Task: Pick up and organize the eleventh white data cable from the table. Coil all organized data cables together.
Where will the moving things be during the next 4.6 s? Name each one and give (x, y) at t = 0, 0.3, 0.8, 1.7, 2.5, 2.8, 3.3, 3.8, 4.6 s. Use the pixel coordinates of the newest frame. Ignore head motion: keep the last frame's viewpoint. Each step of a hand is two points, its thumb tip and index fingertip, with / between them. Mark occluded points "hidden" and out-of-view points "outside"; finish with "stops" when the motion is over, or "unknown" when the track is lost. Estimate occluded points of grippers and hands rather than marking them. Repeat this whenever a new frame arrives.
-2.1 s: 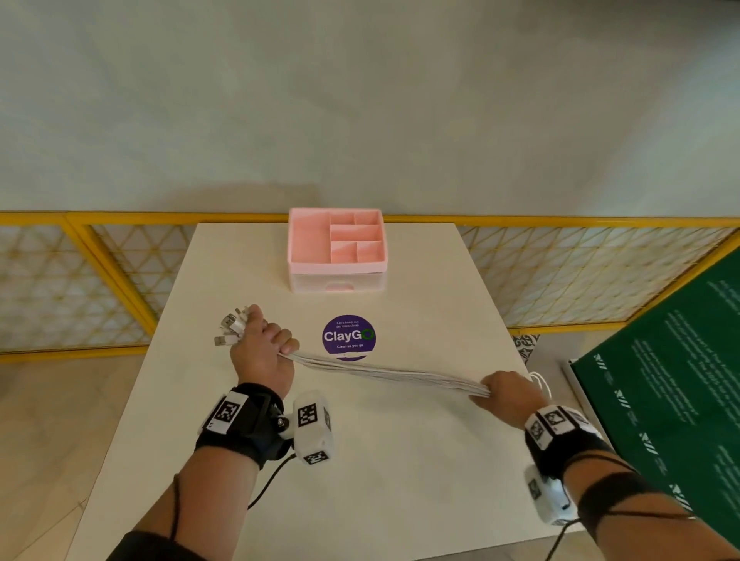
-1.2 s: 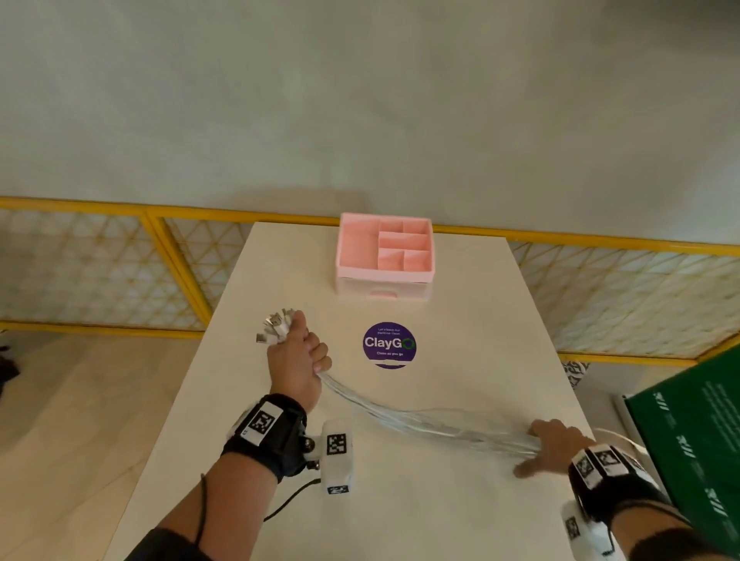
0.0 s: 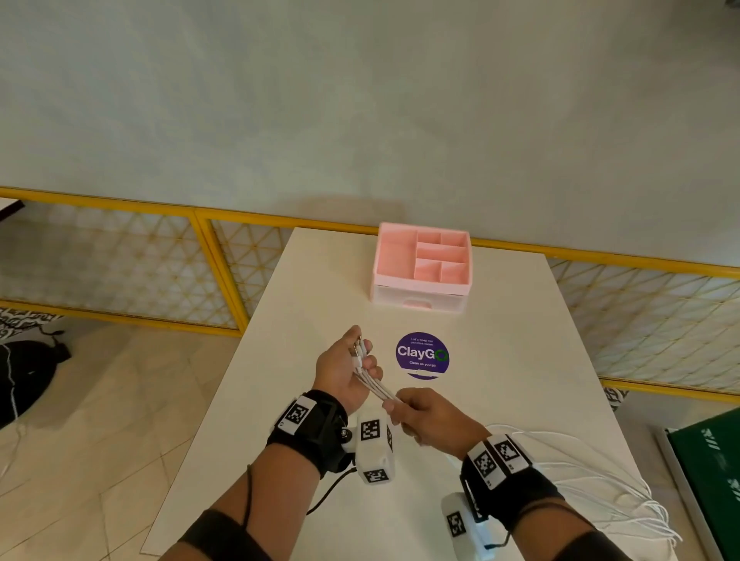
bundle of white data cables: (377, 386) (381, 382) (403, 392) (452, 359) (443, 351) (437, 360) (451, 347) (436, 388) (411, 340)
left hand: (361, 330)/(363, 340) (375, 329)/(366, 334) (375, 330)/(389, 325) (469, 362)/(464, 384) (433, 323)/(469, 368) (447, 341)/(467, 372) (467, 351)/(444, 380) (457, 322)/(433, 358) (371, 280)/(398, 313)
right hand: (381, 400)/(397, 423) (387, 392)/(402, 414) (409, 392)/(432, 416) (454, 363)/(487, 371) (455, 335)/(458, 358) (463, 327)/(469, 346) (450, 325)/(470, 347) (449, 326)/(463, 348) (414, 440)/(399, 423)

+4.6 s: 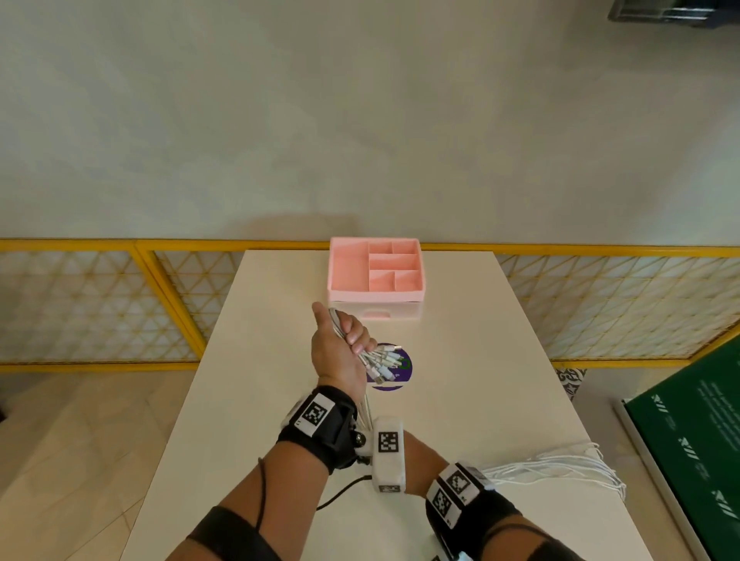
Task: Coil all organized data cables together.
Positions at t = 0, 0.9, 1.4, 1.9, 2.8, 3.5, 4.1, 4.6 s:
bundle of white data cables: (364, 356) (392, 353) (408, 374) (419, 398) (411, 366) (392, 339) (394, 315) (354, 347)
left hand: (317, 302)/(347, 332) (419, 363)/(400, 383) (434, 394)/(415, 404) (434, 356)/(422, 390) (393, 314)/(395, 346) (355, 288)/(363, 321) (340, 261)/(353, 292) (344, 299)/(348, 321)
right hand: (379, 457)/(362, 443) (410, 413)/(421, 411) (405, 377)/(402, 358) (416, 352)/(423, 376) (430, 362)/(439, 378) (414, 365)/(418, 386) (423, 365)/(434, 380) (342, 415)/(369, 435)

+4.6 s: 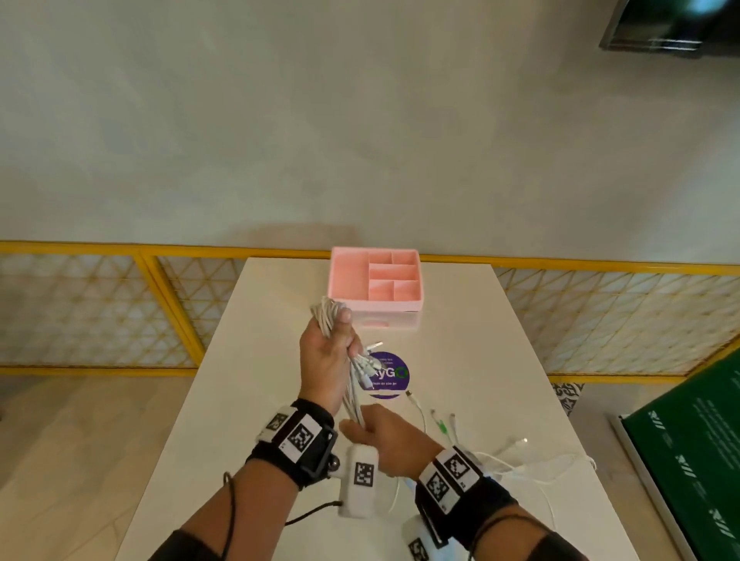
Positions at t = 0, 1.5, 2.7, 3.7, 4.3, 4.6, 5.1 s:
bundle of white data cables: (353, 353) (404, 419) (387, 356) (362, 346) (362, 385) (386, 413) (406, 454)
left hand: (344, 305)/(348, 327) (416, 392)/(416, 403) (357, 308)/(364, 340) (333, 305)/(341, 329) (372, 351)/(358, 362) (400, 364)/(393, 390) (428, 439)/(420, 448)
right hand: (339, 420)/(365, 440) (393, 364)/(408, 393) (417, 360)/(418, 390) (384, 418)/(392, 432) (384, 446)/(395, 452) (392, 432)/(391, 435) (398, 418)/(414, 399)

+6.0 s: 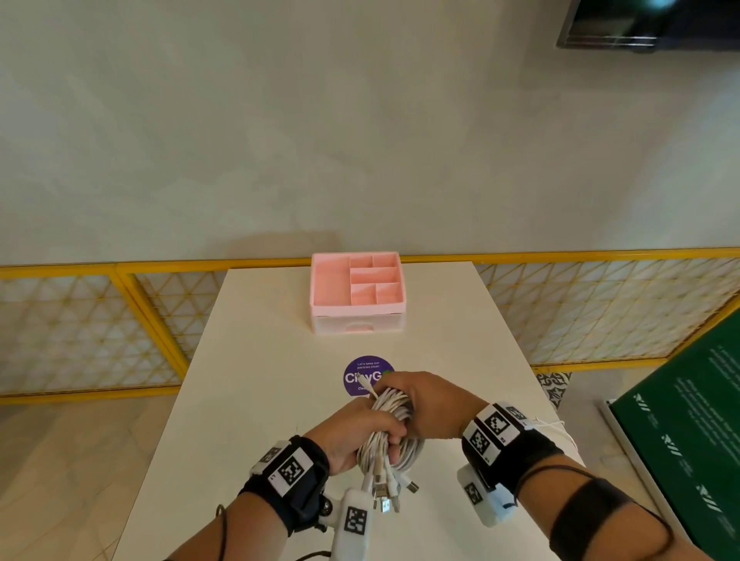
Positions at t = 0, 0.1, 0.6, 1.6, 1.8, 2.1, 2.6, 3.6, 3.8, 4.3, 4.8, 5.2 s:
bundle of white data cables: (388, 440) (387, 440) (394, 438) (390, 453) (377, 424) (373, 399) (373, 391) (344, 366) (347, 369) (399, 439) (401, 432) (387, 399)
left hand: (401, 437)/(398, 437) (397, 446)/(399, 443) (397, 423)/(396, 420) (391, 433)/(398, 429) (371, 412)/(377, 410) (361, 392)/(364, 393) (365, 376)/(362, 383) (341, 366)/(336, 371) (340, 360)/(334, 373) (356, 359)/(400, 394) (411, 398)/(409, 401) (379, 361)/(384, 373)
right hand: (389, 434)/(371, 396) (392, 435)/(380, 406) (397, 410)/(396, 400) (388, 431)/(378, 397) (387, 412)/(387, 381) (408, 374)/(416, 403) (415, 377)/(413, 396) (372, 434)/(373, 442) (362, 442)/(366, 445) (372, 421)/(375, 423) (390, 374)/(398, 369) (414, 359)/(402, 357)

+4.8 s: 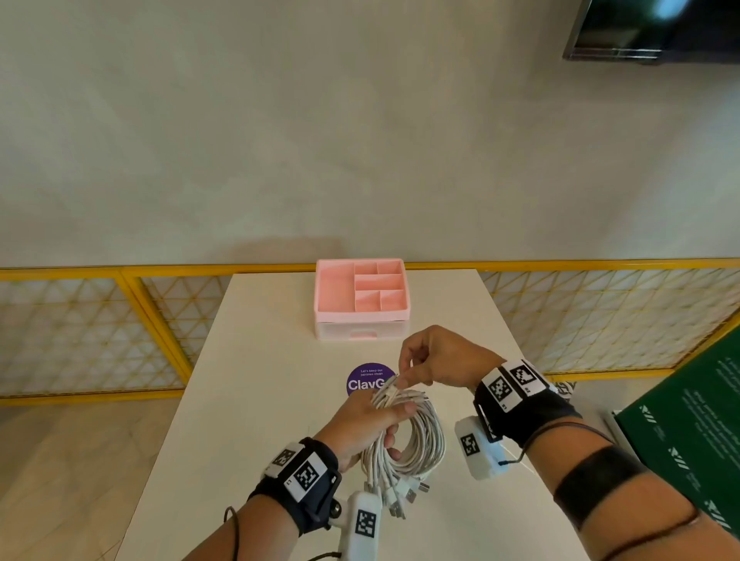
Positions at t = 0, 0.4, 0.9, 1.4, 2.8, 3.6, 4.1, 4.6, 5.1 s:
bundle of white data cables: (405, 442) (390, 408) (376, 376) (341, 354) (378, 375) (368, 363) (403, 425) (410, 422) (377, 411)
left hand: (415, 407)/(413, 410) (383, 370)/(388, 381) (358, 343)/(365, 354) (316, 331)/(318, 345) (355, 336)/(367, 350) (362, 350)/(358, 373) (373, 348)/(414, 380) (411, 423)/(408, 402) (366, 406)/(372, 399)
right hand: (394, 383)/(402, 378) (419, 367)/(406, 366) (413, 395)/(396, 404) (375, 439)/(362, 435) (425, 365)/(407, 361) (359, 404)/(362, 406) (372, 416)/(375, 373) (381, 401)/(395, 382) (379, 369)/(379, 376)

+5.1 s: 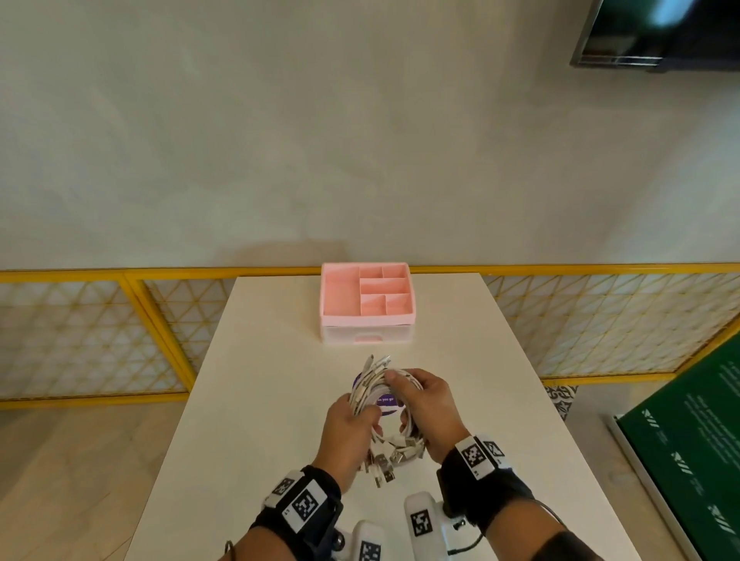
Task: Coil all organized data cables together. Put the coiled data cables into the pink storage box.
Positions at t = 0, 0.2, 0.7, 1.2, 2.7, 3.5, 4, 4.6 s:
bundle of white data cables: (387, 416) (375, 438) (325, 436) (332, 435) (307, 428) (325, 400) (369, 365) (370, 349)
translucent drawer of the pink storage box: (368, 334) (368, 334) (368, 334) (368, 334) (371, 345) (370, 355) stops
left hand: (376, 412)/(381, 404) (373, 438)/(378, 429) (319, 416)/(330, 401) (338, 403)/(331, 397) (303, 408)/(293, 413) (325, 380)/(316, 377) (372, 346)/(365, 350) (341, 335)/(351, 343)
right hand: (389, 374)/(389, 381) (369, 384)/(371, 394) (319, 387)/(327, 399) (330, 388)/(339, 414) (369, 344)/(365, 353) (375, 364)/(364, 383) (370, 347)/(371, 356) (382, 344)/(383, 355)

